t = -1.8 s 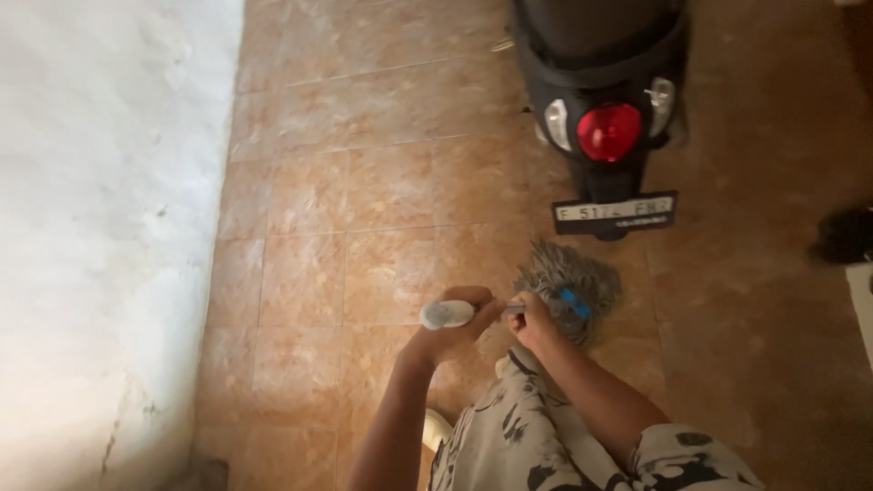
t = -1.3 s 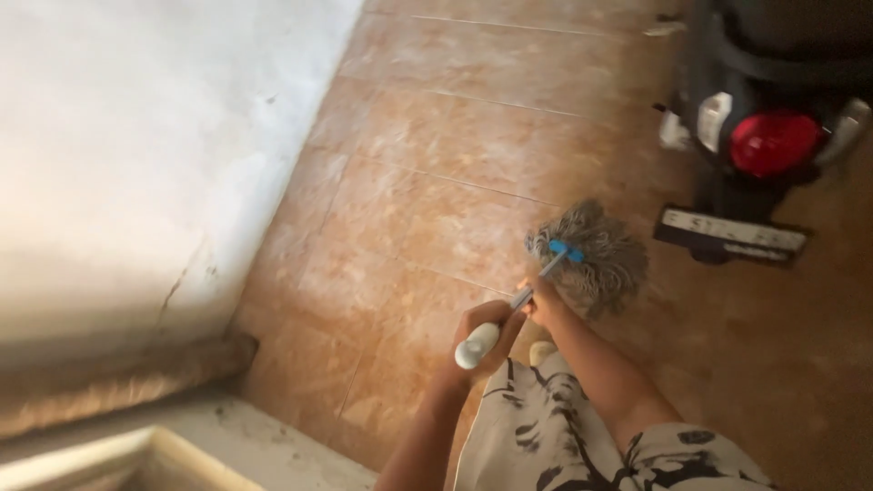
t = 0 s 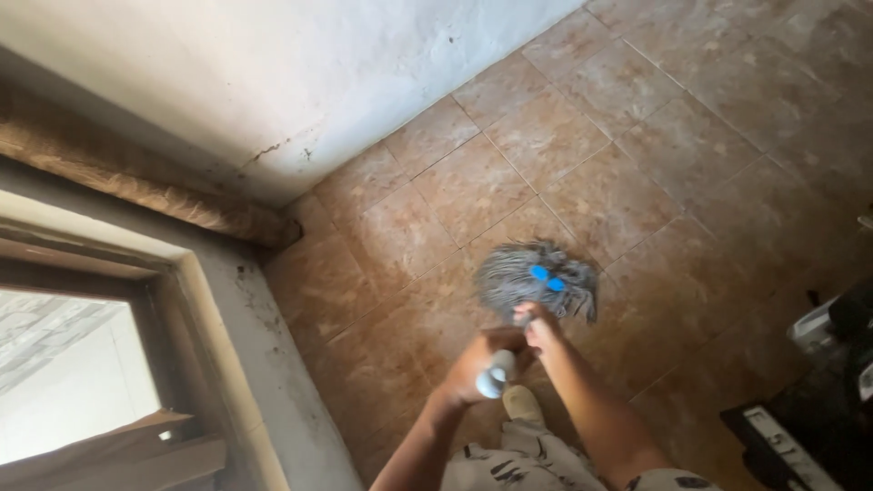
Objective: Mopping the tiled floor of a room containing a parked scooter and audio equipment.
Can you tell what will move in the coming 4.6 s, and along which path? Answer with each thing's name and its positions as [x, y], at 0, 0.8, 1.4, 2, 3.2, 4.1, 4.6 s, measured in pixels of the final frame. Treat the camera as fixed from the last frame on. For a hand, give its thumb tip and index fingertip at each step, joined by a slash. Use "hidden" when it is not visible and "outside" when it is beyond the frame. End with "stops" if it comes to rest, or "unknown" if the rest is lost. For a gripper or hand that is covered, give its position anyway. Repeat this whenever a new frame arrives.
grey string mop with white handle: [536, 300] [445, 286] [359, 377] [315, 235] [231, 346] outside [405, 440]
left hand: [534, 358]/[529, 356] [443, 350]/[435, 362] [317, 390]/[317, 411] [318, 281]/[307, 290] [196, 405]/[197, 416] outside [425, 490]/outside
right hand: [518, 305]/[524, 309] [439, 303]/[449, 305] [345, 360]/[337, 373] [341, 258]/[348, 260] [270, 366]/[275, 366] outside [417, 411]/[416, 424]

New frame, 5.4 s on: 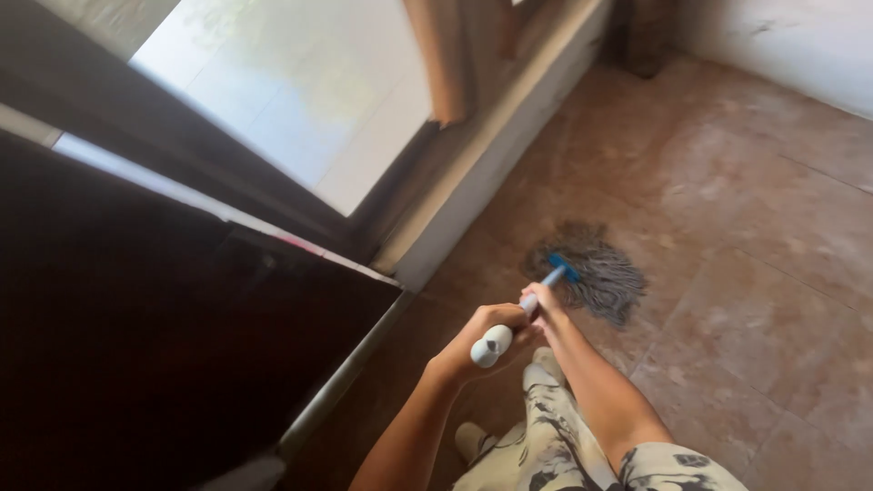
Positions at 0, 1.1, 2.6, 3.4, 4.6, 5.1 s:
grey string mop with white handle: [550, 281] [367, 423] outside outside outside outside
left hand: [540, 333]/[520, 338] [381, 418]/[376, 440] outside outside outside outside
right hand: [525, 286]/[530, 293] [361, 365]/[366, 382] outside outside outside outside

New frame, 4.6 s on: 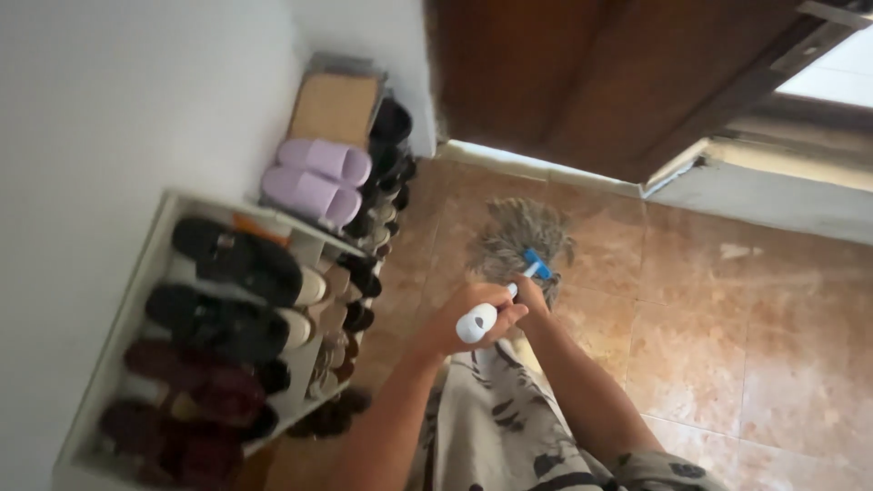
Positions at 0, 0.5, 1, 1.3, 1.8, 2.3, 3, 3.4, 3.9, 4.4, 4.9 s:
grey string mop with white handle: [527, 274] [449, 305] [412, 395] [441, 371] [355, 404] [299, 444] [345, 418] outside outside outside outside
left hand: [523, 312]/[501, 316] [467, 380]/[449, 397] [459, 450]/[451, 448] [482, 417]/[470, 418] outside outside outside outside outside outside outside
right hand: [510, 273]/[505, 279] [439, 310]/[441, 316] [468, 372]/[455, 395] [456, 372]/[452, 379] [365, 403]/[363, 393] [328, 429]/[326, 425] [371, 394]/[373, 400] [343, 453]/[341, 454] outside [379, 475]/[383, 477] outside

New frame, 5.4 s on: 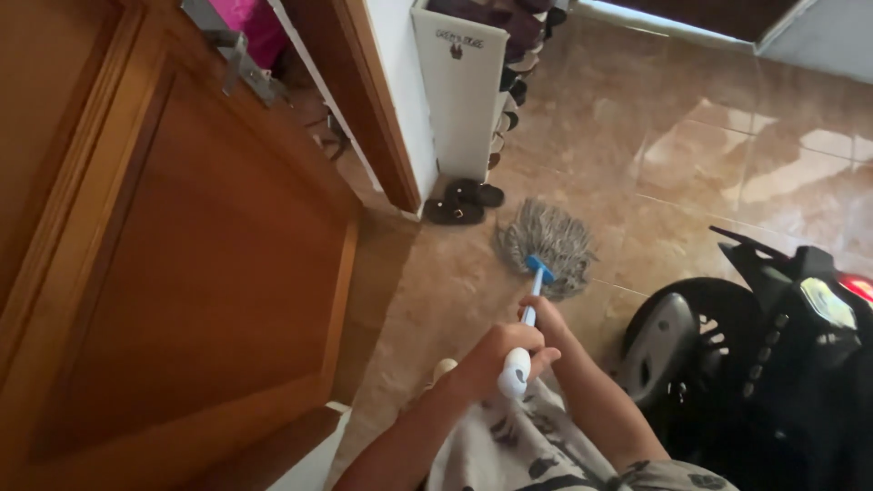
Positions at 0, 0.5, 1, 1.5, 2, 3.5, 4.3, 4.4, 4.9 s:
grey string mop with white handle: [536, 288] [575, 312] [579, 362] [475, 443] [399, 485] [341, 426] outside outside [443, 481]
left hand: [554, 356]/[527, 363] [599, 420]/[578, 419] [594, 490]/[569, 489] outside outside outside outside outside outside
right hand: [521, 298]/[523, 305] [557, 321]/[556, 325] [555, 361]/[557, 366] [459, 419]/[462, 422] [407, 447]/[407, 455] [353, 404]/[355, 418] outside [381, 481]/outside [440, 439]/[438, 454]

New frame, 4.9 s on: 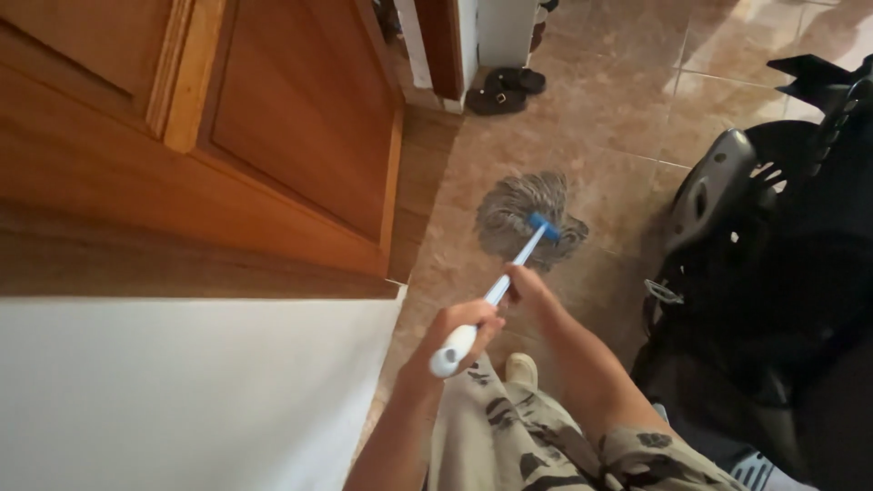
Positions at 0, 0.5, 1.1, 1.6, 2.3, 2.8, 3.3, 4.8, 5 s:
grey string mop with white handle: [522, 256] [499, 306] [645, 287] [576, 339] [492, 426] [596, 434] outside outside outside
left hand: [498, 321]/[493, 319] [520, 336]/[505, 347] [653, 361]/[644, 360] [539, 417]/[537, 421] outside outside outside outside outside
right hand: [506, 265]/[505, 278] [477, 309]/[473, 313] [598, 283]/[594, 289] [539, 320]/[535, 327] [478, 379]/[476, 388] [568, 396]/[566, 400] [568, 471]/[564, 470] outside outside

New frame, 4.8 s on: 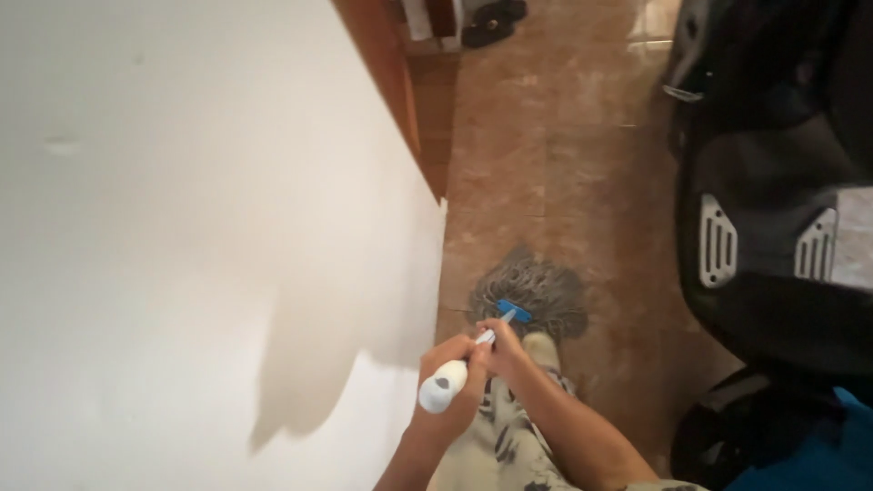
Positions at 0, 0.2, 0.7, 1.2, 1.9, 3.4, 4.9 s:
grey string mop with white handle: [499, 323] [496, 306] [479, 244] [447, 306] [461, 306] [600, 396] outside
left hand: [484, 347]/[481, 363] [481, 325]/[479, 342] [467, 291]/[467, 299] [427, 294]/[427, 322] [436, 385]/[436, 394] outside outside
right hand: [479, 320]/[481, 326] [481, 308]/[485, 312] [470, 269]/[472, 272] [431, 321]/[431, 326] [446, 312]/[450, 318] [571, 375]/[571, 380] [616, 463]/[616, 472]

